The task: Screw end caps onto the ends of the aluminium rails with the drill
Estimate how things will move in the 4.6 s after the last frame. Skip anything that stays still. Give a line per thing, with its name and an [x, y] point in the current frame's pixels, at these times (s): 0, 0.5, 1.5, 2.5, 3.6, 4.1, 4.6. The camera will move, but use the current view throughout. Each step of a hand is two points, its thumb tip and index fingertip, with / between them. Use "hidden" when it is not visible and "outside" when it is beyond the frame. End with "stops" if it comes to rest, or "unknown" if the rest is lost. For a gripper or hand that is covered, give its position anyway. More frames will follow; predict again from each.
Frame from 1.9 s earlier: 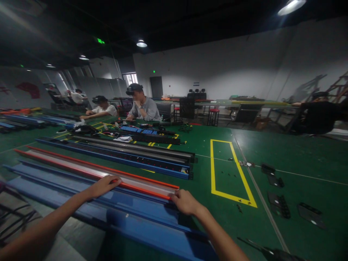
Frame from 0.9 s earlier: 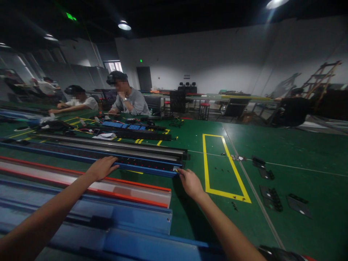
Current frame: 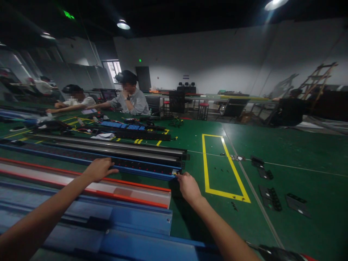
blue rail with black insert: [82, 157] [82, 156] [81, 158] [79, 161] [72, 164] stops
left hand: [119, 168]/[112, 169] [125, 168]/[125, 158] [125, 170]/[124, 160] [123, 172]/[121, 160] [117, 174]/[115, 162] stops
right hand: [180, 178]/[175, 177] [180, 176]/[180, 175] [179, 176]/[177, 183] [182, 185]/[177, 184] [177, 192]/[170, 186] [176, 193]/[167, 188] unknown

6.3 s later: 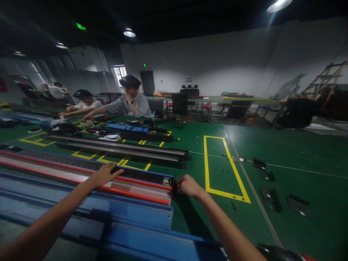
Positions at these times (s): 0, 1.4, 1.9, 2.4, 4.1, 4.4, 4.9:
black and silver rail: [108, 149] [114, 151] [111, 153] [111, 154] [105, 160] stops
black and silver rail: [111, 144] [111, 144] [111, 144] [111, 144] [111, 144] [111, 144] [125, 146]
left hand: [121, 172]/[119, 169] [132, 157]/[131, 160] [130, 158]/[129, 163] unknown
right hand: [181, 187]/[176, 189] [181, 176]/[175, 165] [180, 178]/[174, 167] [181, 180]/[172, 169] [187, 174]/[180, 167] [188, 165]/[188, 158] [185, 166]/[183, 159]

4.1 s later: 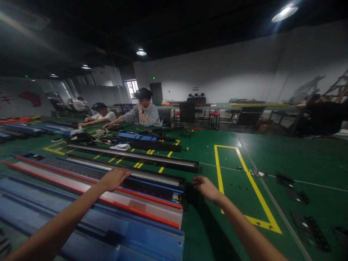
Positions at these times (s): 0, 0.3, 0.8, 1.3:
black and silver rail: [124, 154] [124, 154] [133, 157] [133, 155]
left hand: [131, 172]/[131, 174] [146, 164]/[148, 160] [155, 162]/[153, 161] [156, 162]/[153, 163]
right hand: [199, 190]/[190, 181] [199, 179]/[198, 171] [196, 180]/[193, 172] [199, 175]/[194, 168]

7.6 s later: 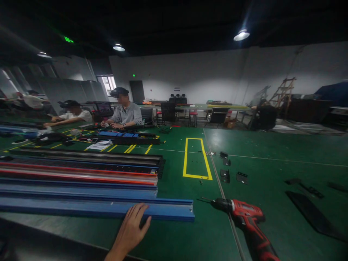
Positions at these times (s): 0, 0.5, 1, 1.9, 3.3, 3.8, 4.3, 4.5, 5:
left hand: [147, 215]/[150, 206] [147, 216]/[147, 211] [146, 215]/[145, 213] [144, 214]/[144, 214] unknown

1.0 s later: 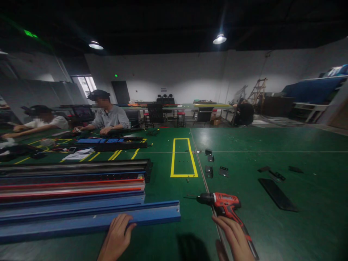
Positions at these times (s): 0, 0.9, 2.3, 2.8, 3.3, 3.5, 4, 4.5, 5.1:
blue aluminium rail: [82, 224] [82, 224] [82, 224] [82, 224] [82, 224] [82, 224] [82, 224] [60, 225] [58, 225]
right hand: [221, 237]/[213, 219] [224, 220]/[225, 208] [267, 191]/[281, 194] [268, 190]/[285, 194] [263, 186]/[284, 187] [248, 184]/[255, 181] [176, 217]/[174, 205] [164, 219]/[163, 219] [166, 218]/[163, 220]

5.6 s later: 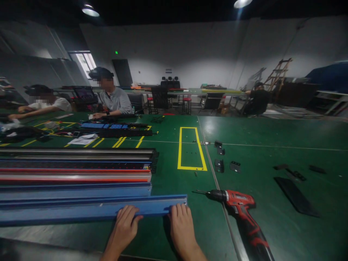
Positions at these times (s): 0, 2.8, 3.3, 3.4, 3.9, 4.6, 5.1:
blue aluminium rail: [87, 212] hidden [95, 209] [96, 208] [99, 209] [97, 209] [96, 210]
black plastic end cap: [219, 165] [221, 162] [210, 171] [206, 182] [193, 208] [186, 204] [188, 205]
right hand: [174, 214]/[171, 213] [222, 160]/[220, 162] [213, 167]/[211, 169] [209, 179]/[208, 181] [195, 201]/[198, 207] [189, 208]/[191, 211] [193, 209]/[194, 208]

